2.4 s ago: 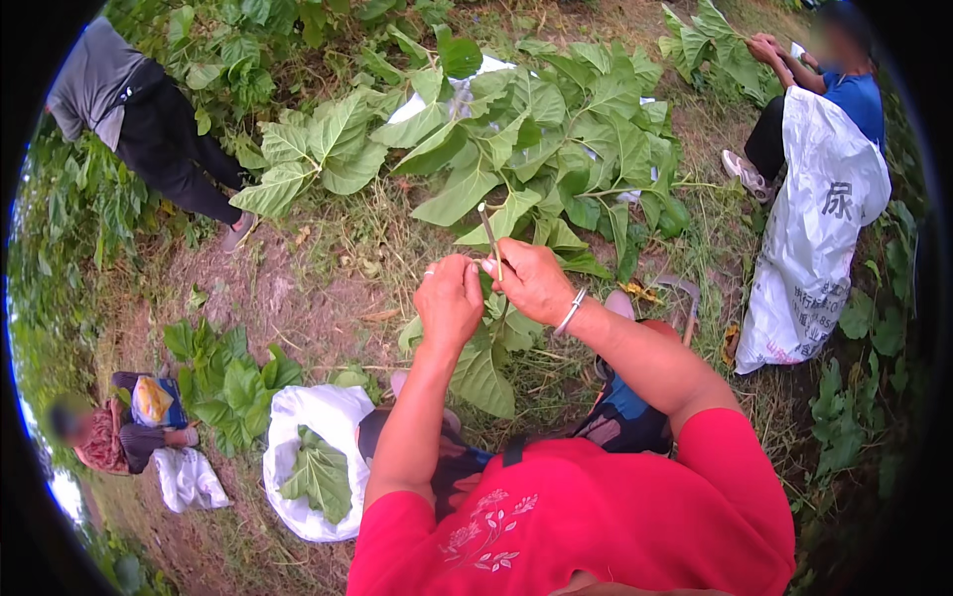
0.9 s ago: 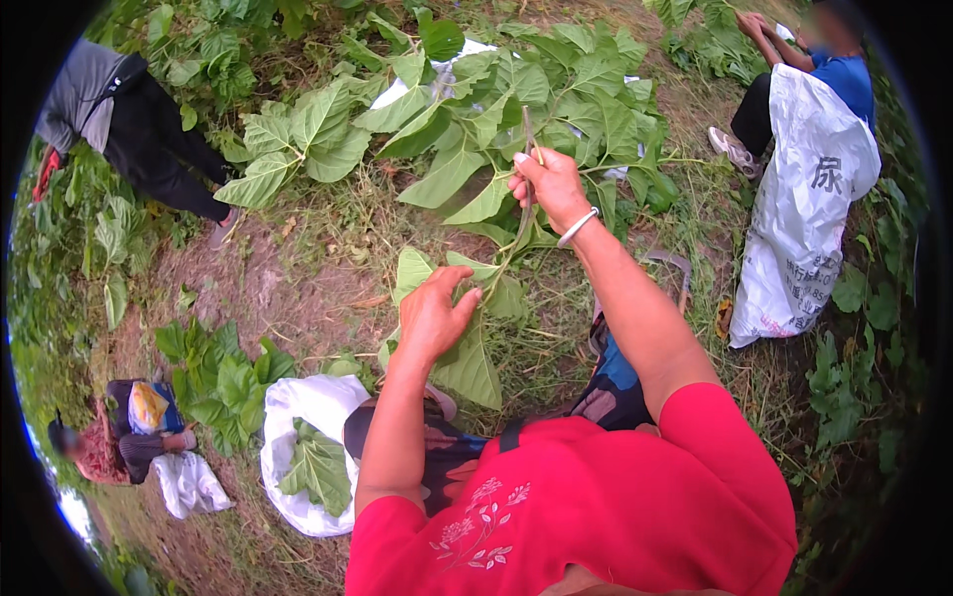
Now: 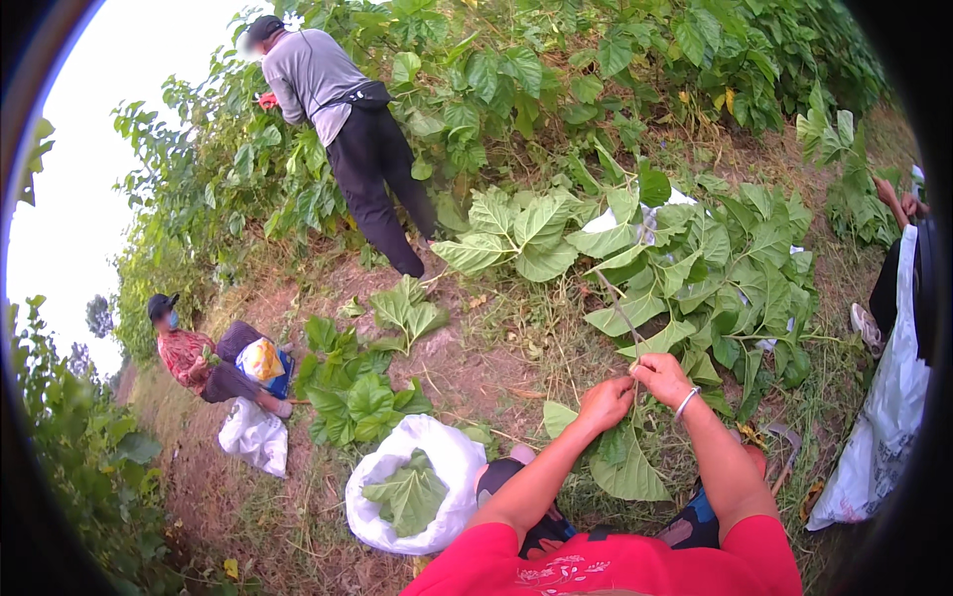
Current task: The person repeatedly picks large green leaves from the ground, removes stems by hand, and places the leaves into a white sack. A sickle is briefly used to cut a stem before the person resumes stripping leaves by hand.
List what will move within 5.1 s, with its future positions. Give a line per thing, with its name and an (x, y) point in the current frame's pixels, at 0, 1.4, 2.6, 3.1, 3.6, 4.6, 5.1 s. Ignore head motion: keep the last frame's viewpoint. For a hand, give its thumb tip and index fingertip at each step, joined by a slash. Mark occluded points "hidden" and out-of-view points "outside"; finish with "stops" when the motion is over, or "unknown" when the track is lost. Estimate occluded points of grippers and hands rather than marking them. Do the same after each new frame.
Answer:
brown woody leafy branch: (633, 340) (655, 312) (655, 321) (707, 288) (682, 304) (641, 363) (729, 305)
bunch of large green leaves: (614, 454) (611, 422) (596, 396) (565, 383) (605, 432) (588, 413) (576, 396)
left hand: (632, 390)/(631, 385) (626, 363)/(622, 359) (593, 359)/(597, 363) (561, 341)/(558, 326) (633, 382)/(628, 373) (581, 359)/(587, 363) (576, 349)/(575, 344)
right hand: (634, 367)/(640, 376) (646, 345)/(648, 348) (644, 352)/(650, 358) (687, 318)/(695, 327) (657, 330)/(663, 339) (613, 380)/(614, 380) (716, 301)/(706, 309)

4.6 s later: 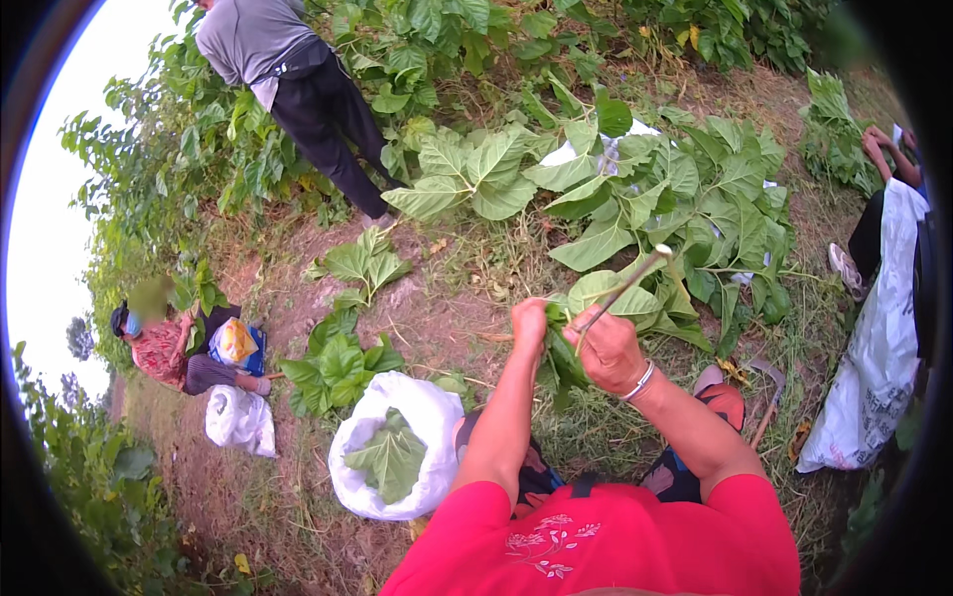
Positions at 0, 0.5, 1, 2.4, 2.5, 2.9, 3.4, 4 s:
brown woody leafy branch: (608, 302) (701, 238) (651, 257) (646, 276) (642, 278) (707, 248) (836, 305) hidden
bunch of large green leaves: (557, 358) (543, 341) (567, 373) (583, 392) (585, 400) (367, 394) (391, 467) (374, 449)
left hand: (544, 301)/(551, 304) (536, 292)/(534, 287) (589, 319)/(585, 300) (585, 326)/(589, 331) (577, 351)/(583, 354) (308, 367)/(313, 367) (424, 457)/(416, 451) (414, 462)/(389, 438)
right hand: (577, 324)/(579, 324) (685, 235)/(675, 243) (649, 254)/(640, 262) (643, 267)/(637, 277) (651, 263)/(647, 270) (704, 237)/(699, 245) (815, 307)/(811, 318) (776, 343)/(776, 335)

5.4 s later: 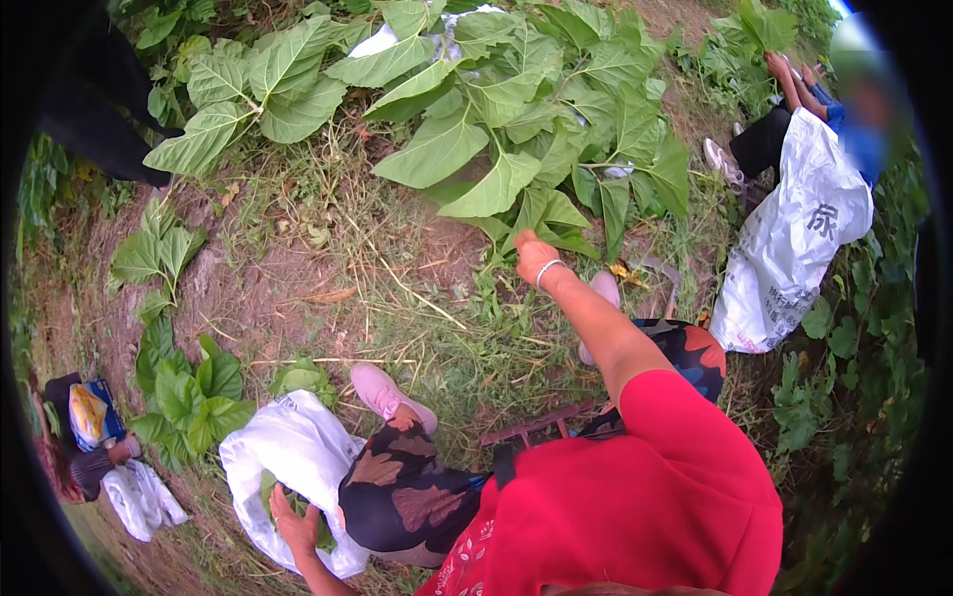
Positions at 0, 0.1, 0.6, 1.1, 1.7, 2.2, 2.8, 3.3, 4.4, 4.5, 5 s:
green-stemmed leafy branch: (548, 221) (548, 221) (553, 209) (549, 222) (544, 221) (552, 242) (596, 250) (601, 298) (609, 323) (605, 306) (601, 296)
left hand: (313, 510)/(278, 486) (311, 513)/(275, 491) (297, 507)/(268, 491) (288, 502)/(261, 483) (467, 265)/(461, 248) (495, 267)/(490, 249) (474, 294)/(455, 281) (538, 285)/(526, 247) (479, 256)/(489, 273) (467, 248)/(484, 260) (528, 288)/(526, 256)
right hand: (523, 262)/(518, 246) (522, 262)/(515, 242) (554, 253)/(552, 219) (537, 266)/(538, 256) (576, 242)/(563, 236) (548, 310)/(558, 308) (604, 214)/(584, 217) (559, 266)/(547, 268) (553, 289)/(548, 282) (575, 237)/(560, 245) (602, 210)/(604, 253)

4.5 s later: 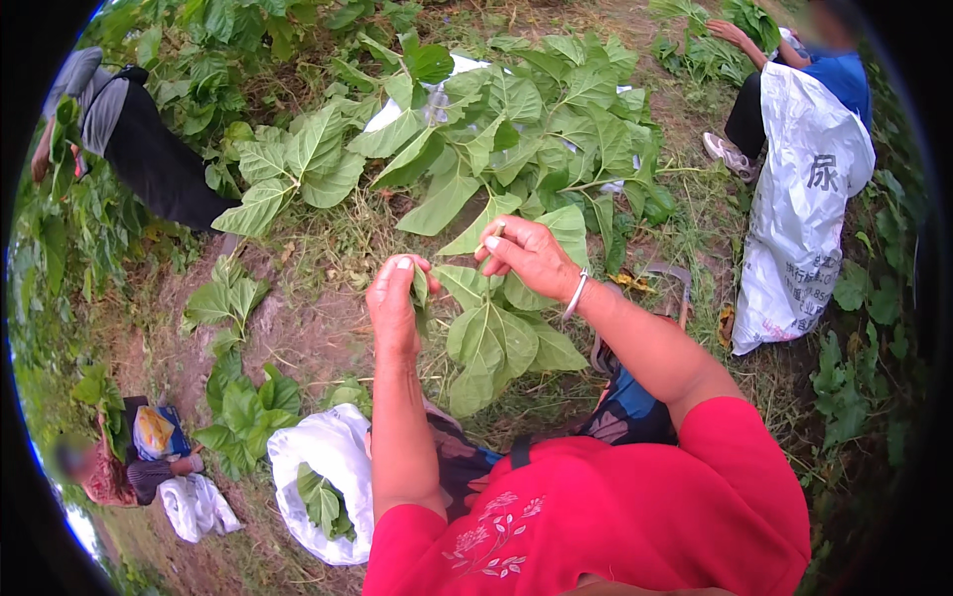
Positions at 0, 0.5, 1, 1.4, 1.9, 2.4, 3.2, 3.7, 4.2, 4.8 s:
green-stemmed leafy branch: (499, 283) (491, 274) (493, 274) (481, 274) (474, 271) (532, 216) (497, 262) (496, 264) (468, 272) (475, 270)
handful of green leaves: (420, 298) hidden hidden hidden (457, 338) (422, 330) (413, 350) (408, 358) (411, 366) (438, 352)
left hand: (408, 259)/(424, 267) (467, 286)/(462, 262) (463, 285)/(459, 270) (457, 289)/(453, 281) (457, 275)/(462, 274) (426, 276)/(427, 277) (476, 288)/(470, 269) (472, 293)/(464, 285) (453, 298)/(445, 291) (456, 290)/(447, 292)
right hand: (490, 241)/(485, 250) (499, 216)/(515, 248) (494, 220)/(509, 250) (471, 263)/(474, 274) (464, 282)/(471, 278) (529, 176)/(530, 189) (480, 230)/(493, 251) (470, 241)/(483, 261) (461, 266)/(466, 272) (464, 272)/(470, 268)

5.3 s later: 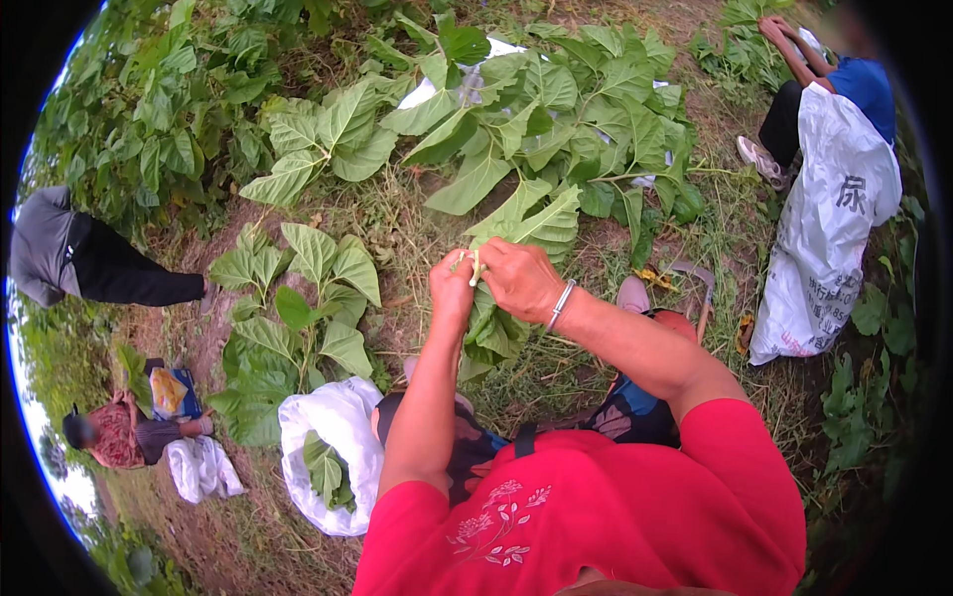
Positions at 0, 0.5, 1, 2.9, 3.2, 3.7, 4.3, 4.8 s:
green-stemmed leafy branch: (485, 268) (499, 245) (482, 281) (513, 215) (527, 200) (516, 206) (491, 235) (525, 197)
handful of green leaves: (479, 335) (485, 338) (456, 308) (324, 477) stops
small bunch of green leaves: hidden hidden hidden hidden hidden (432, 288) (481, 302) (496, 306)
left hand: (474, 258)/(479, 259) (502, 289)/(505, 290) (438, 248)/(445, 252) (398, 304)/(397, 272) (493, 272)/(497, 271) (477, 269)/(475, 265) (473, 249)/(481, 258) (497, 269)/(502, 274)
right hand: (487, 265)/(487, 256) (488, 247)/(494, 257) (476, 275)/(488, 269) (519, 201)/(515, 206) (524, 203)/(515, 204) (508, 208)/(500, 224) (477, 247)/(476, 261) (518, 197)/(515, 215)

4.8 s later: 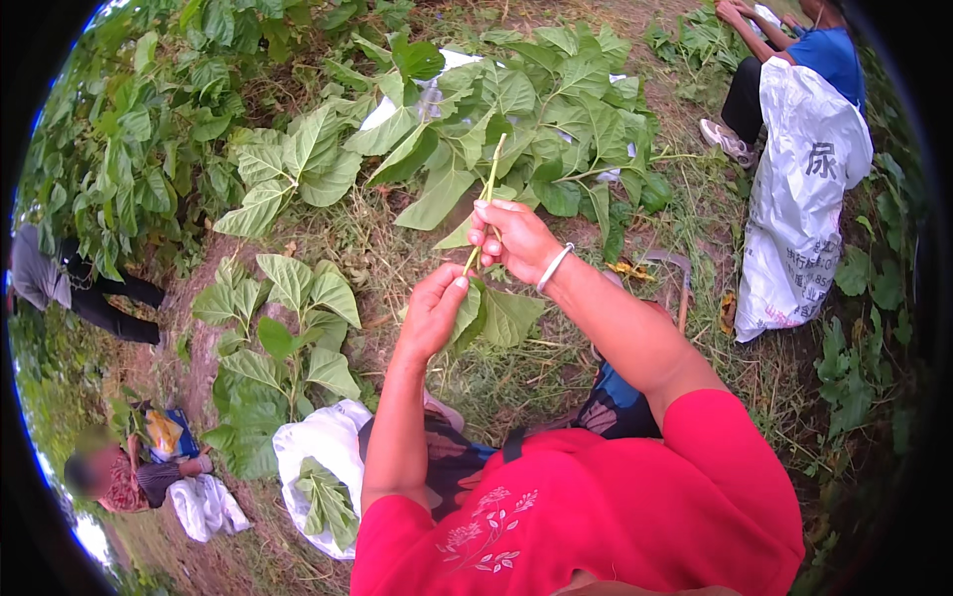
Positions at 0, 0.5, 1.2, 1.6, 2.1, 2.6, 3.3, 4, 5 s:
green-stemmed leafy branch: (485, 206) (425, 259) (488, 194) (479, 203) (472, 208) (447, 236) (535, 158) hidden hidden
small bunch of green leaves: (468, 316) (452, 319) (459, 315) (447, 327) (433, 333) (450, 329) (425, 331) (418, 332) (428, 331)
left hand: (465, 279)/(471, 284) (423, 266)/(432, 267) (466, 278)/(465, 261) (449, 277)/(452, 272) (447, 278)/(445, 278) (429, 272)/(434, 272) (384, 274)/(394, 272) (389, 278)/(399, 279) (409, 277)/(413, 280)
right hand: (478, 206)/(477, 224) (433, 286)/(447, 289) (482, 192)/(478, 210) (469, 206)/(468, 225) (463, 213)/(462, 236) (436, 250)/(439, 270) (529, 155)/(524, 173) (687, 314)/(691, 310) (568, 129)/(569, 131)

